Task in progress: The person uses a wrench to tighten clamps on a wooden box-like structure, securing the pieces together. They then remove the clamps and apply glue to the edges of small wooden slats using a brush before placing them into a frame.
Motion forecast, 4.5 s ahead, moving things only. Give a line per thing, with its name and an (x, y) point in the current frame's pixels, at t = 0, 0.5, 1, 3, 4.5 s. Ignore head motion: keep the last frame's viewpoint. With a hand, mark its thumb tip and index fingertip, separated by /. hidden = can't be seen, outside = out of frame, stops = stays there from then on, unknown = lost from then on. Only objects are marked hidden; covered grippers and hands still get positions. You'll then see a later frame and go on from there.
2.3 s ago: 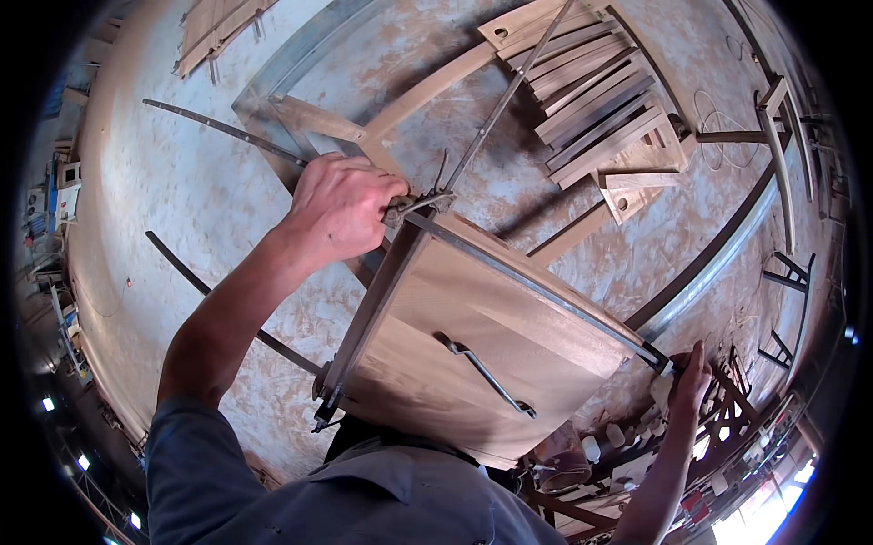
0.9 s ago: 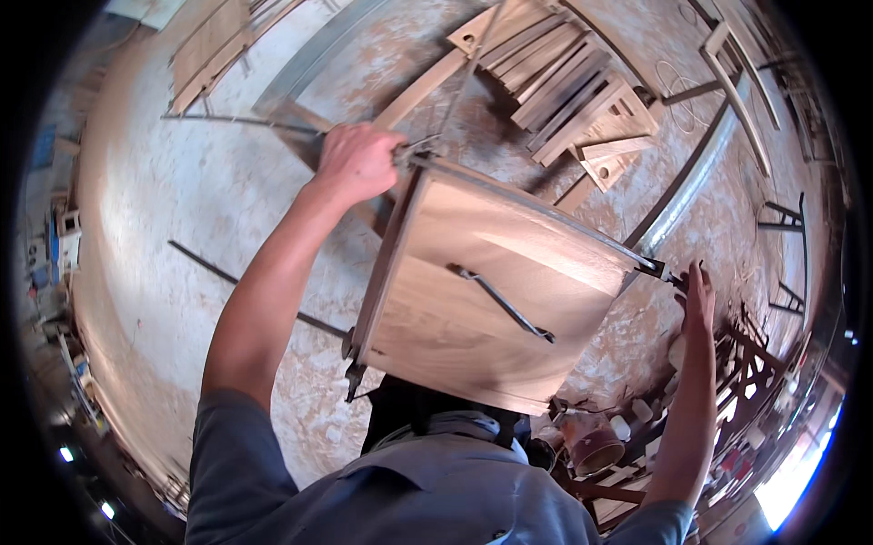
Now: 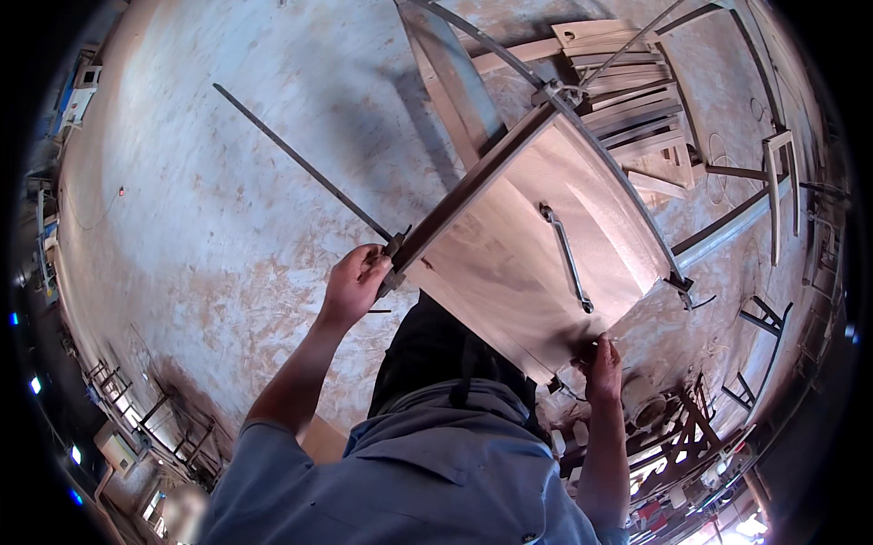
left hand: (382, 259)/(380, 251) (398, 285)/(380, 251) (384, 273)/(376, 256) (637, 230)/(648, 195) (661, 241)/(678, 215)
right hand: (604, 334)/(588, 340) (610, 344)/(597, 336) (611, 449)/(604, 443) (502, 363)/(498, 340) (529, 348)/(530, 327)

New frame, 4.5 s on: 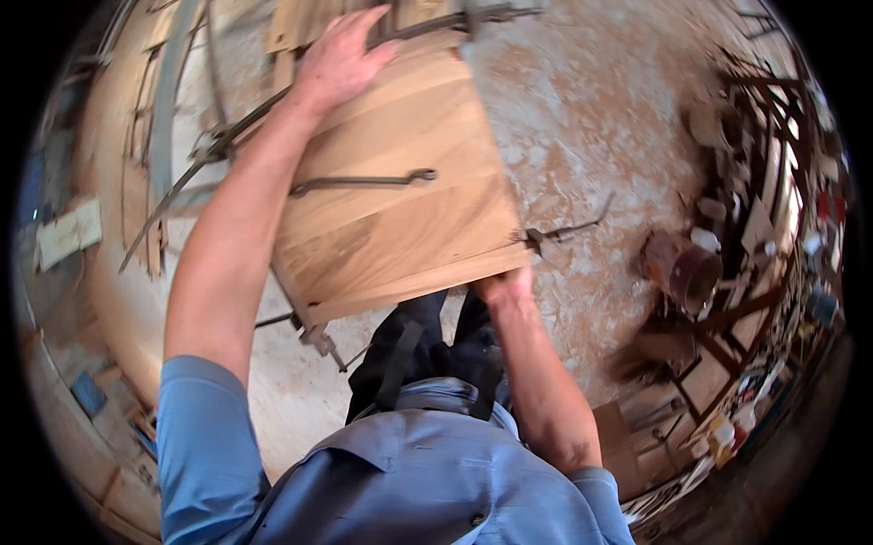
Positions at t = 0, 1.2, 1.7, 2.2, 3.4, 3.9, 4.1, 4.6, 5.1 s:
wooden panel assembly with bar clamps: (389, 184) (381, 185) (349, 206) (349, 198) (317, 248) (345, 213) (347, 217) (324, 215) (341, 215)
left hand: (399, 41)/(382, 10) (349, 317)/(347, 317) (355, 319)/(353, 313) (358, 316)/(352, 311) (349, 342)/(322, 340) (393, 273)/(391, 262) (390, 271)/(387, 261) (390, 271)/(391, 264) (393, 265)/(391, 256)
right hand: (516, 236)/(496, 220) (534, 237)/(518, 243) (515, 290)/(513, 298) (503, 234)/(505, 240) (394, 30)/(396, 3) (348, 64)/(372, 42) (342, 69)/(363, 50) (293, 102)/(315, 83) (317, 81)/(328, 72)

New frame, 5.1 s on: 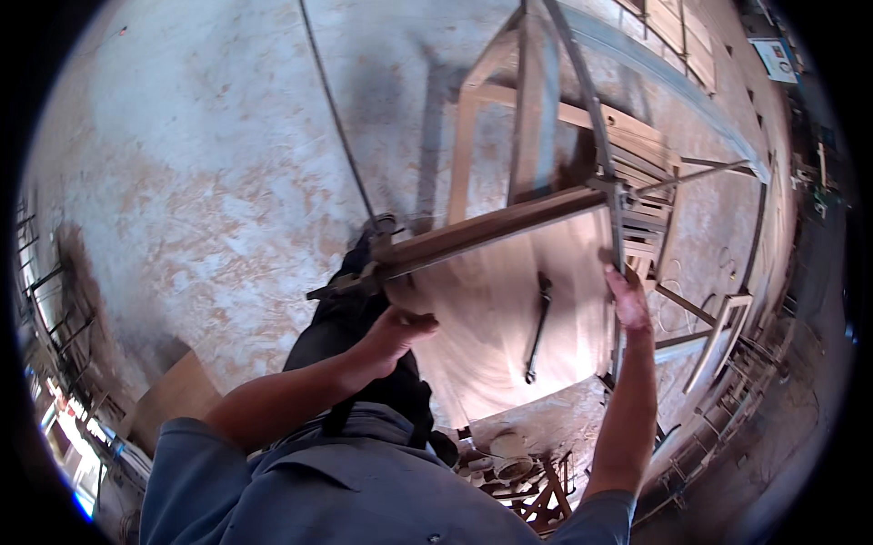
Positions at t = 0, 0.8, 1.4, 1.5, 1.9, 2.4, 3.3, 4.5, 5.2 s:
wooden panel assembly with bar clamps: (507, 313) (507, 319) (504, 323) (506, 323) (501, 339) (416, 329) (122, 87) hidden hidden
left hand: (435, 327)/(434, 309) (441, 312)/(436, 299) (436, 301)/(436, 289) (434, 302)/(434, 290) (420, 309)/(424, 291) (339, 259)/(350, 255) (92, 125)/(118, 108) unknown
right hand: (607, 265)/(603, 253) (613, 258)/(606, 246) (612, 261)/(609, 251) (612, 266)/(609, 256) (630, 294)/(631, 284) (657, 365)/(674, 333) outside unknown

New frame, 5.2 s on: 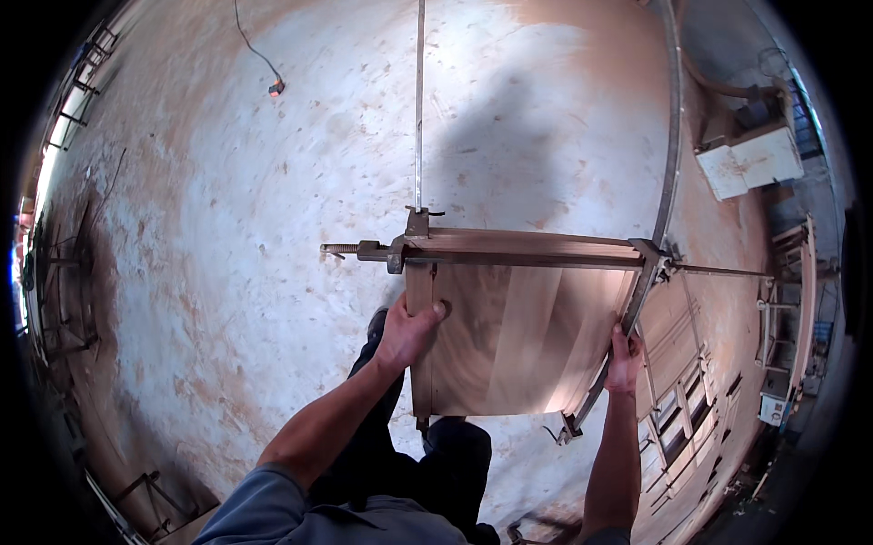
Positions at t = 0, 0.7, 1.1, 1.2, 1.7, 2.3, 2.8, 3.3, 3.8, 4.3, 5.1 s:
wooden panel assembly with bar clamps: (516, 334) (467, 293) (451, 279) (447, 274) (442, 265) (442, 261) stops
metal ring wrench: (437, 482) (437, 482) (437, 482) (437, 482) (437, 482) (437, 482) (437, 482) (437, 482) (437, 482) (440, 483) (296, 515)
left hand: (439, 302)/(436, 292) (415, 275)/(416, 278) (403, 263)/(404, 269) (402, 258)/(403, 264) (399, 246)/(399, 251) (400, 245)/(392, 255) (375, 334)/(370, 333) (249, 312)/(243, 310) (226, 358)/(224, 347) (201, 321)/(196, 315) (422, 424)/(416, 415)
right hand: (611, 323)/(609, 314) (525, 271)/(522, 273) (500, 254)/(499, 261) (496, 247)/(496, 255) (486, 234)/(487, 243) (482, 230)/(486, 237) (513, 382)/(514, 385) (401, 512)/(397, 511) (378, 490)/(374, 486) (423, 459)/(425, 460) (282, 488)/(281, 483)

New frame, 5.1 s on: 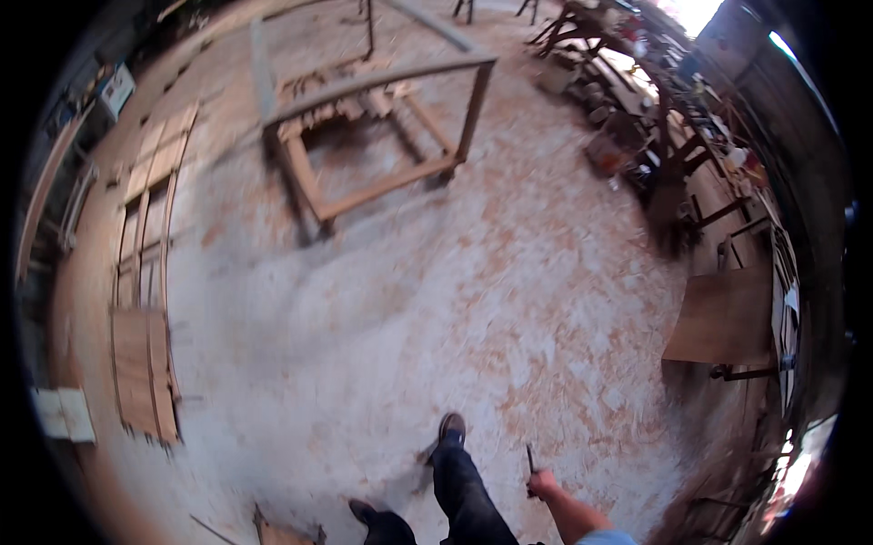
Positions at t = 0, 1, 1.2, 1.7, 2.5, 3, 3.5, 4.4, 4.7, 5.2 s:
metal ring wrench: (531, 466) hidden hidden (678, 172) (675, 103) (660, 84) (655, 94) hidden hidden hidden
left hand: outside (442, 253)/(429, 247) (483, 211)/(469, 209) (476, 205)/(472, 204) (499, 77)/(494, 81) (551, 91)/(545, 99) (574, 88)/(560, 91) (475, 57)/(465, 65) (442, 40)/(430, 46) (361, 7)/(344, 15)
right hand: (527, 479)/(524, 482) (610, 407)/(604, 420) (603, 383)/(602, 393) (663, 198)/(662, 202) (663, 121)/(660, 122) (653, 98)/(651, 101) (660, 103)/(662, 108) (566, 56)/(565, 59) (504, 24)/(501, 27) outside

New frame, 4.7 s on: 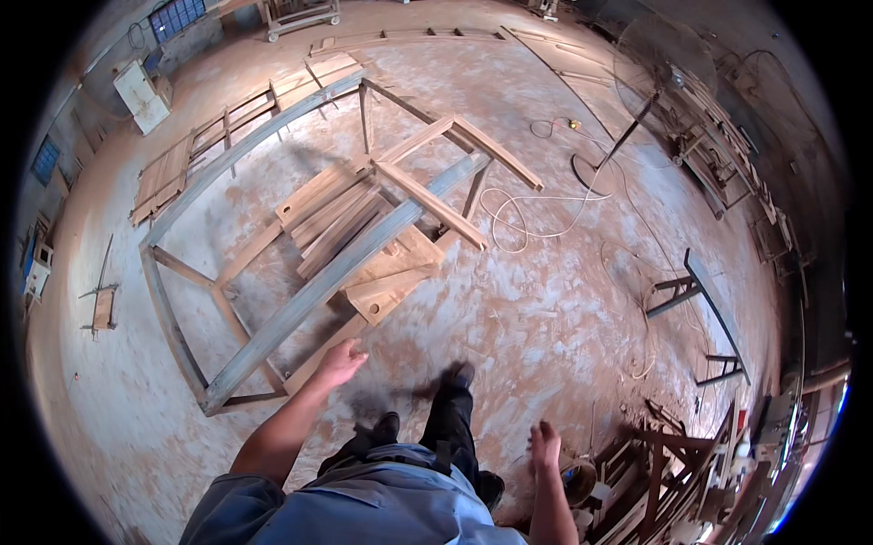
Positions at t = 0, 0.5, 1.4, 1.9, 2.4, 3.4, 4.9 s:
mitred wooden side slat: (498, 153) (498, 153) (482, 142) (368, 179) (282, 232) (229, 341) (229, 341)
mitred wooden cross slat: (416, 140) (416, 140) (414, 133) (282, 205) (155, 366) (162, 386) (276, 292)
mitred wooden side slat: (430, 203) (430, 203) (419, 213) (318, 297) (190, 445) (215, 472) (214, 397)
left hand: (364, 356)/(357, 339) (394, 198)/(361, 188) (389, 175)/(372, 166) (254, 270)/(235, 260) (155, 424)/(137, 418) (195, 438)/(178, 429) (193, 376)/(192, 385)
right hand: (533, 428)/(538, 421) (543, 212)/(549, 194) (508, 179)/(513, 178) (413, 221)/(416, 207) (337, 259)/(338, 242) (226, 361)/(200, 336) (359, 305)/(351, 286)

